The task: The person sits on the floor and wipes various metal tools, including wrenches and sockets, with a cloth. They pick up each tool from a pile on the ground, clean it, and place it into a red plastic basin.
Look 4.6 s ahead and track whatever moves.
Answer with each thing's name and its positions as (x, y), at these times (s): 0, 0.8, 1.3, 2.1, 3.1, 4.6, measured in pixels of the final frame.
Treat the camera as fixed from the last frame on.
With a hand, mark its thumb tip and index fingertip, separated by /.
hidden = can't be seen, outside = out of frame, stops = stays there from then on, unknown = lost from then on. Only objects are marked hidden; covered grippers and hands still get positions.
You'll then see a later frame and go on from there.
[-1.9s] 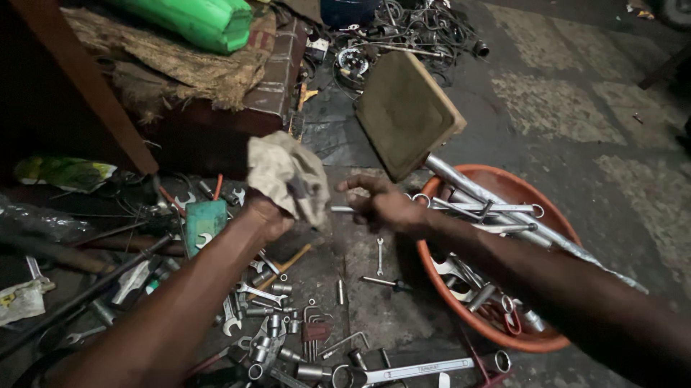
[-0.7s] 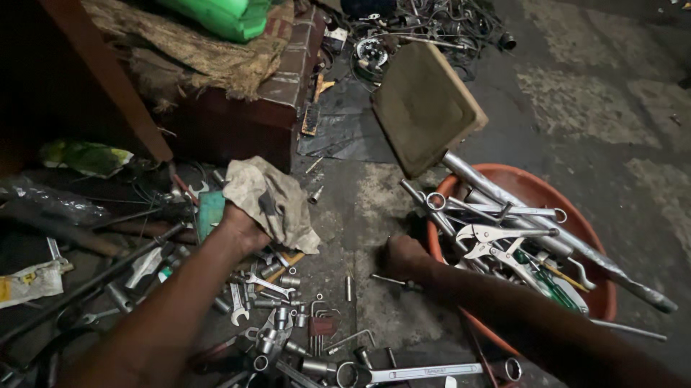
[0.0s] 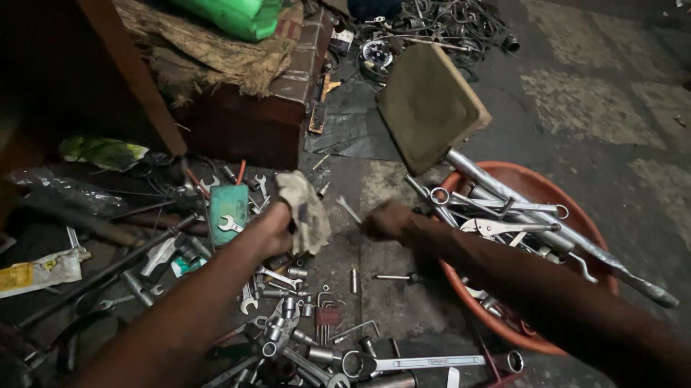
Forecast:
dirty beige cloth: (304, 211) (287, 202) (324, 216) (273, 220) (255, 213) (314, 217)
small open-end wrench: (351, 211) (325, 194) hidden hidden hidden hidden
left hand: (302, 178)/(318, 199) (272, 175)/(280, 180) (323, 191)/(328, 199) (268, 191)/(272, 194) (240, 171)/(270, 190) (307, 195)/(321, 209)
right hand: (365, 229)/(373, 231) (349, 209)/(344, 213) (338, 214)/(343, 213) (445, 202)/(451, 197) (367, 264)/(366, 257) (346, 211)/(357, 217)

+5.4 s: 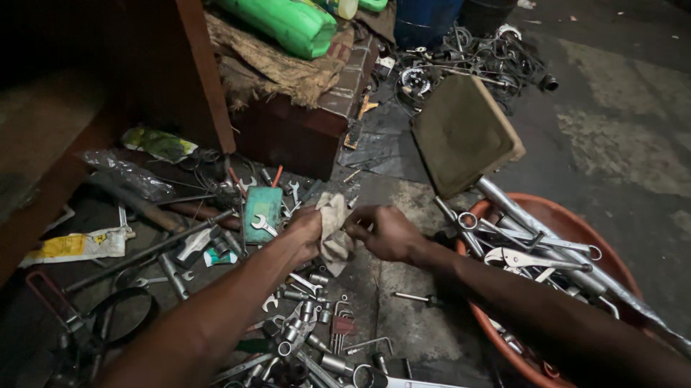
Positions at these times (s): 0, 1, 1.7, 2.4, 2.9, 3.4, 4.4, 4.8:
dirty beige cloth: (335, 228) (315, 207) (278, 209) (289, 204) (305, 224) (320, 223) (289, 173) (296, 170)
left hand: (337, 211)/(342, 207) (320, 177)/(331, 189) (257, 174)/(290, 183) (268, 172)/(305, 185) (307, 198)/(314, 207) (315, 198)/(327, 208) (273, 152)/(288, 158) (280, 143)/(294, 156)
right hand: (347, 228)/(350, 227) (475, 247)/(473, 239) (371, 225)/(354, 206) (341, 212)/(349, 207) (341, 236)/(337, 216) (339, 241)/(352, 242) (255, 230)/(222, 257) (244, 248)/(223, 260)

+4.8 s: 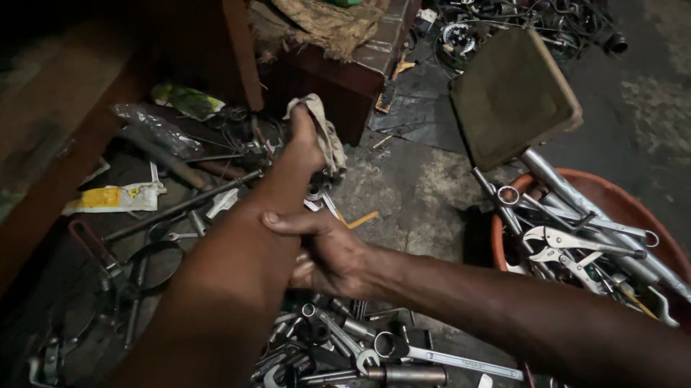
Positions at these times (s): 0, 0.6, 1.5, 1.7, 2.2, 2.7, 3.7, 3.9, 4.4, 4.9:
dirty beige cloth: (323, 131) (324, 137) (358, 193) (357, 191) (364, 192) (363, 181) (363, 166) (314, 154) (293, 167) (279, 174)
left hand: (307, 101)/(321, 115) (306, 104)/(322, 117) (364, 173)/(375, 178) (371, 173)/(381, 173) (366, 175)/(369, 177) (375, 155)/(383, 159) (355, 133)/(371, 150) (313, 124)/(334, 144) (278, 116)/(309, 130) (252, 135)/(284, 144)
right hand: (271, 212)/(248, 223) (278, 217)/(265, 227) (384, 180)/(386, 175) (377, 186)/(380, 178) (379, 200)/(382, 192) (390, 201)/(386, 185) (471, 180)/(456, 175) (510, 202)/(512, 204) (423, 210)/(423, 207) (344, 239)/(350, 229)

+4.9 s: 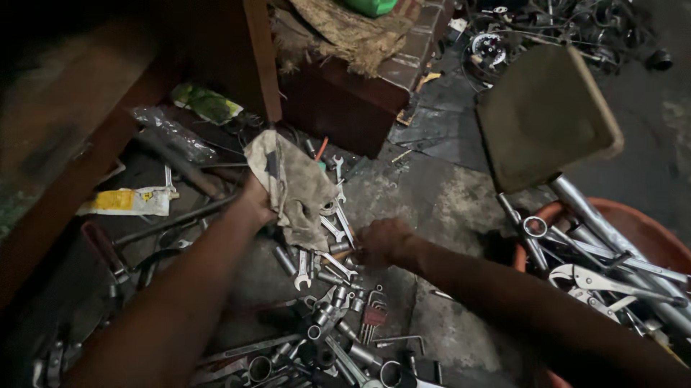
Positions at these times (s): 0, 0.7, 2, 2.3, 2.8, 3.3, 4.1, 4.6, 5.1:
dirty beige cloth: (294, 188) (318, 189) (349, 213) (349, 209) (352, 210) (342, 188) (335, 219) (326, 179) (335, 181)
long screwdriver: (345, 226) (389, 210) (431, 214) (419, 213) (421, 229) (410, 231) (406, 226) (535, 239) (567, 311)
left hand: (269, 146)/(301, 157) (313, 145)/(336, 177) (344, 191)/(349, 190) (343, 195)/(351, 190) (346, 214)/(354, 203) (354, 193)/(359, 176) (344, 208)/(354, 194) (312, 166)/(336, 164) (315, 163)/(338, 165)
right hand: (357, 260)/(363, 249) (411, 208)/(407, 224) (472, 215)/(472, 218) (458, 216)/(459, 223) (461, 226)/(460, 235) (450, 248)/(436, 246) (460, 238)/(443, 231) (533, 225)/(533, 226) (533, 226)/(539, 223)

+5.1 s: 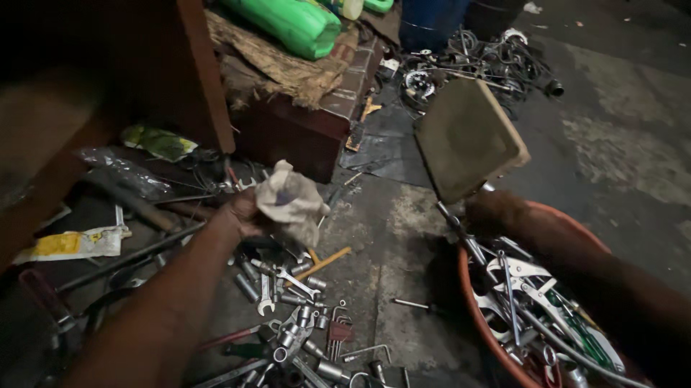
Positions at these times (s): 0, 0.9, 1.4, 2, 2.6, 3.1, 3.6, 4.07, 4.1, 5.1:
dirty beige cloth: (292, 203) (239, 216) (255, 216) (327, 216) (323, 215) (325, 199) (328, 226) (320, 250) (324, 247) (271, 207)
small dark-handled screwdriver: (328, 205) (321, 207) (331, 205) (335, 230) (339, 262) (334, 185) (325, 186) (339, 230) (339, 230) hidden
left hand: (272, 188)/(293, 188) (257, 189)/(267, 191) (273, 197)/(279, 200) (329, 197)/(334, 199) (305, 183)/(312, 190) (330, 185)/(334, 199) (322, 189)/(337, 204) (333, 226)/(337, 238) (336, 227)/(339, 237) (272, 179)/(292, 192)
right hand: (470, 226)/(476, 223) (351, 219)/(336, 209) (348, 221)/(348, 215) (336, 232)/(340, 231) (343, 249)/(344, 260) (341, 194)/(347, 185) (338, 221)/(344, 222) (351, 221)/(350, 202) (351, 224)/(349, 209) (496, 240)/(494, 229)

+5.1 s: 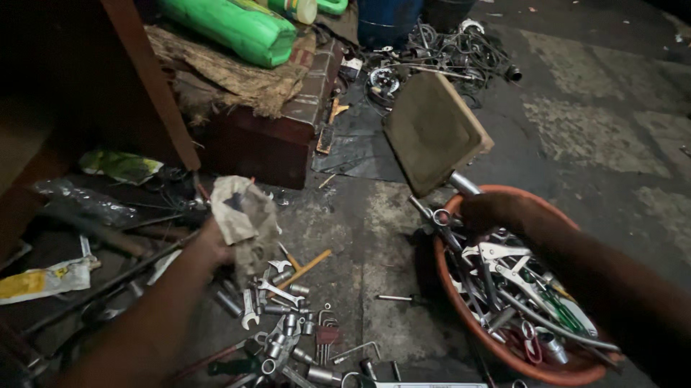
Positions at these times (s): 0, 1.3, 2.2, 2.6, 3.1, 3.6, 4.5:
dirty beige cloth: (246, 221) (210, 236) (362, 210) (337, 236) (323, 241) (302, 241) (325, 262)
yellow T-handle socket wrench: (299, 271) (303, 281) (358, 176) (385, 161) (394, 185) (389, 183) (380, 172)
left hand: (245, 193)/(266, 204) (183, 199)/(217, 206) (357, 199)/(365, 189) (356, 199)/(361, 205) (330, 227)/(334, 233) (306, 215)/(312, 235) (334, 243)/(330, 256)
right hand: (472, 234)/(470, 223) (306, 292)/(293, 277) (343, 171)/(352, 181) (375, 155)/(381, 161) (413, 152)/(421, 167) (417, 144)/(423, 155) (372, 178)/(366, 182)

